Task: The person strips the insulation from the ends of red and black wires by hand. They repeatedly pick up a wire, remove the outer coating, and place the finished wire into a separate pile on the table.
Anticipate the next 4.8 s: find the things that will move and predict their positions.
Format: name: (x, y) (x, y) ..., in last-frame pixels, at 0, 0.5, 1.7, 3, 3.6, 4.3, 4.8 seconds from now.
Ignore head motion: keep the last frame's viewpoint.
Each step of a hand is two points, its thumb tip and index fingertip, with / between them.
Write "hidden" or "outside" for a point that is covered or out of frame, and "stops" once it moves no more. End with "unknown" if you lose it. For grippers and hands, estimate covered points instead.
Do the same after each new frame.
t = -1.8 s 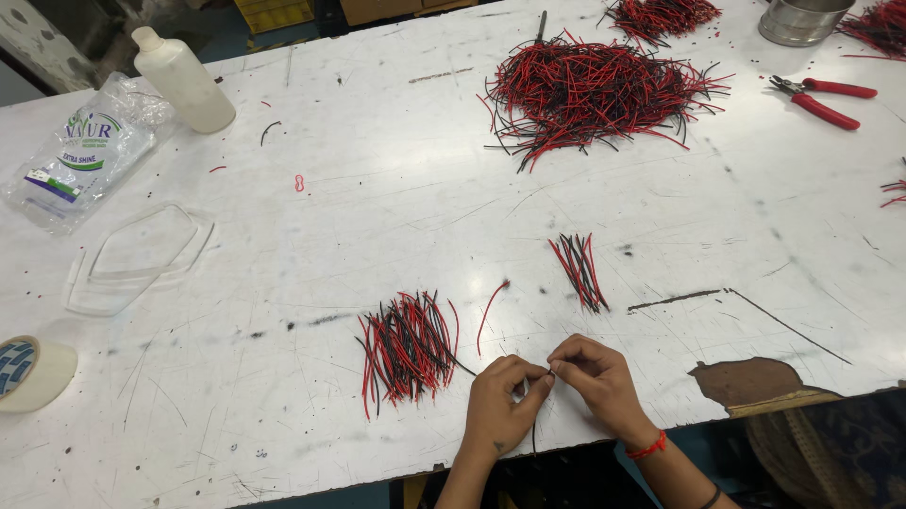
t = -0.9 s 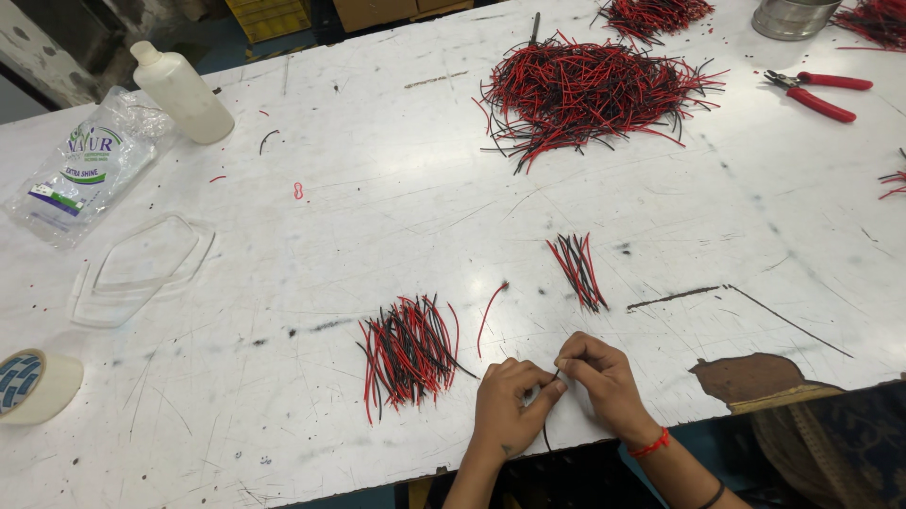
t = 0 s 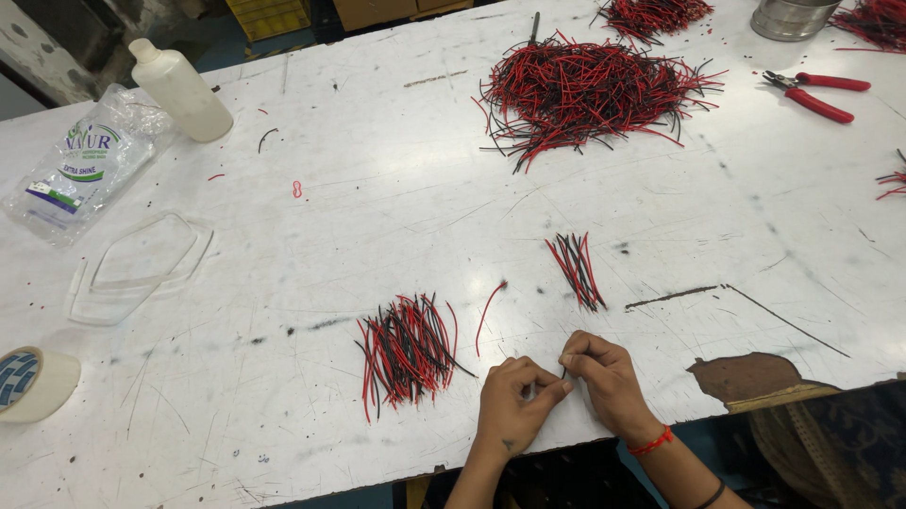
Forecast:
short black wire: (562, 378) (542, 420) hidden hidden (529, 423) (507, 368) (506, 381)
left hand: (570, 388)/(559, 388) (570, 384)/(551, 388) (571, 396)/(564, 401) (575, 430)/(562, 432) (541, 408)/(521, 422) (500, 351)/(515, 354) (503, 352)/(507, 349)
right hand: (570, 361)/(568, 368) (570, 360)/(567, 365) (569, 371)/(570, 378) (565, 403)/(566, 413) (568, 396)/(541, 390) (513, 377)/(507, 377) (518, 378)/(510, 378)

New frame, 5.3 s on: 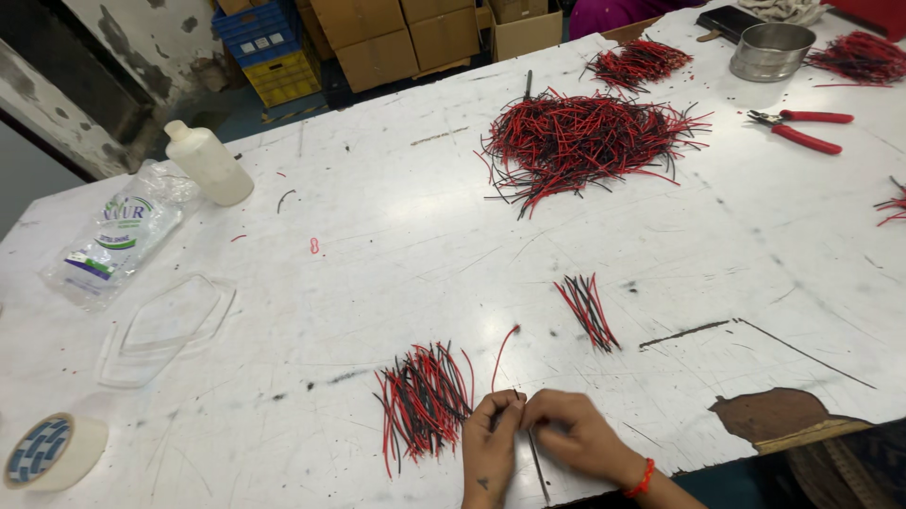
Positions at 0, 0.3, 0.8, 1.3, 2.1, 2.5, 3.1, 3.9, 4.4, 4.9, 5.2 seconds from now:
short black wire: (534, 450) (540, 456) (549, 455) (563, 454) (551, 454) (550, 455) (559, 458) (568, 467) (562, 459) (552, 454) (538, 438)
left hand: (516, 403)/(523, 402) (533, 414)/(535, 413) (550, 424)/(547, 419) (558, 421)/(556, 419) (557, 417)/(546, 425) (558, 418)/(547, 424) (559, 420)/(557, 418) (572, 423)/(558, 426) (565, 416)/(563, 419) (568, 412)/(549, 429) (539, 404)/(531, 416)
right hand: (540, 430)/(529, 426) (541, 397)/(529, 390) (550, 405)/(551, 410) (555, 400)/(561, 409) (558, 396)/(546, 397) (555, 400)/(550, 403) (558, 402)/(560, 406) (561, 396)/(567, 404) (557, 391)/(557, 398) (554, 389)/(546, 393) (559, 389)/(544, 387)

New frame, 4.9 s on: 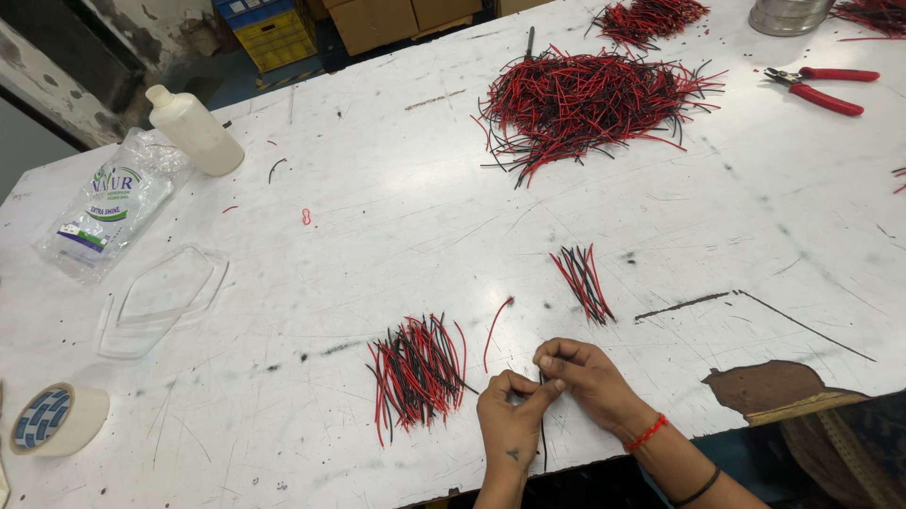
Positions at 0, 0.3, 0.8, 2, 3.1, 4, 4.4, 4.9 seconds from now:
short black wire: (542, 423) (528, 407) (506, 421) (508, 435) (579, 290) hidden hidden hidden
short red wire: (488, 334) (488, 334) (488, 334) (488, 334) (488, 334) (510, 324) (544, 351) (547, 362)
left hand: (558, 382)/(539, 399) (530, 374)/(522, 386) (481, 380)/(479, 393) (495, 387)/(491, 403) (537, 414)/(519, 404) (510, 326)/(499, 326) (536, 358)/(531, 352) (544, 364)/(543, 359)
right hand: (545, 360)/(538, 363) (550, 359)/(535, 357) (553, 433)/(542, 447) (530, 482)/(537, 492) (593, 311)/(602, 316) (602, 327)/(612, 336) (569, 349)/(567, 331) (561, 358)/(552, 353)

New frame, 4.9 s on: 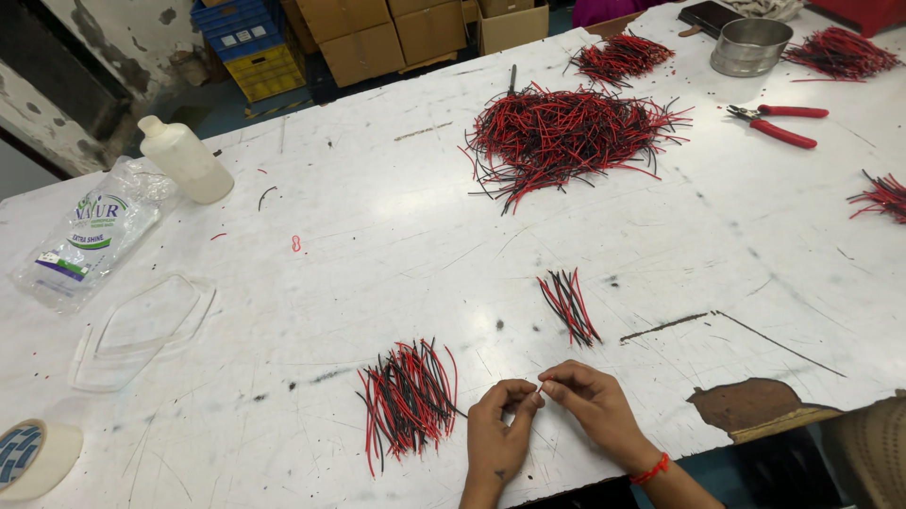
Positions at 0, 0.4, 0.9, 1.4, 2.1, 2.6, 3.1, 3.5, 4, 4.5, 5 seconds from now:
short red wire: (538, 392) (550, 397) (559, 404) (562, 415) (561, 412) (569, 416) (542, 421) (544, 424) (546, 462) (555, 457) (556, 463)
left hand: (535, 394)/(534, 389) (548, 429)/(541, 421) (548, 435)/(548, 427) (562, 448)/(542, 450) (555, 447)/(542, 446) (581, 460)/(559, 436) (540, 424)/(543, 427) (539, 425)/(545, 428) (559, 428)/(547, 434) stops
right hand: (552, 388)/(543, 382) (567, 373)/(557, 370) (574, 368)/(563, 370) (580, 366)/(569, 366) (588, 361)/(579, 365) (575, 369)/(567, 371) (540, 405)/(541, 413) (544, 410)/(547, 414) (554, 405)/(561, 414) (555, 397)/(561, 409) (551, 397)/(558, 410)

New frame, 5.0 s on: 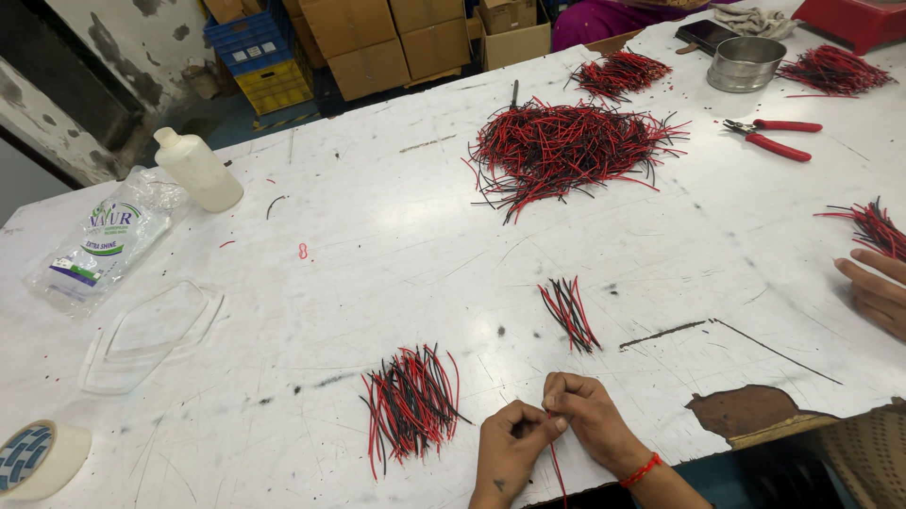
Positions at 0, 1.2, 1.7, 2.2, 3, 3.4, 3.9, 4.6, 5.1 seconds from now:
short red wire: (555, 461) (503, 399) (521, 427) (488, 342) (489, 358) (494, 362) (497, 369) (496, 436) (519, 405)
left hand: (560, 424)/(547, 431) (480, 387)/(479, 391) (506, 386)/(515, 379) (479, 328)/(484, 327) (490, 360)/(490, 356) (491, 366)/(490, 360) (494, 370)/(493, 366) (509, 399)/(509, 399) (520, 411)/(512, 408)
right hand: (550, 397)/(558, 410) (515, 417)/(508, 400) (520, 418)/(513, 405) (488, 367)/(483, 361) (497, 355)/(489, 352) (503, 360)/(493, 355) (510, 362)/(501, 358) (517, 390)/(509, 388) (521, 388)/(519, 396)

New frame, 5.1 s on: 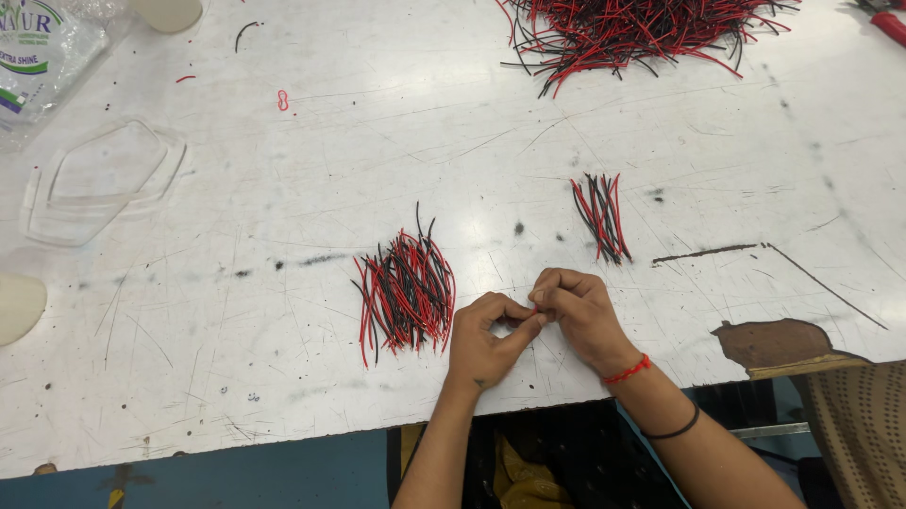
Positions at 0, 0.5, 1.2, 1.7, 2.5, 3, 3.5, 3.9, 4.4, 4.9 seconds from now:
short red wire: (538, 314) (545, 362) (534, 365) (535, 363) (547, 363) (538, 357) (540, 359) (527, 361) (524, 367) (497, 340)
left hand: (540, 321)/(531, 316) (548, 338)/(537, 334) (545, 333)/(530, 340) (552, 333)/(533, 340) (553, 329)/(539, 334) (549, 325)/(531, 332) (553, 329)/(532, 337) (555, 331)/(529, 338) (551, 328)/(531, 331) (508, 304)/(508, 303)
right hand: (541, 295)/(538, 304) (543, 311)/(547, 322) (542, 310)/(545, 322) (542, 308)/(548, 319) (543, 303)/(548, 314) (555, 293)/(533, 290) (544, 303)/(539, 306) (543, 300)/(541, 307) (540, 296)/(537, 302) (547, 298)/(529, 290)

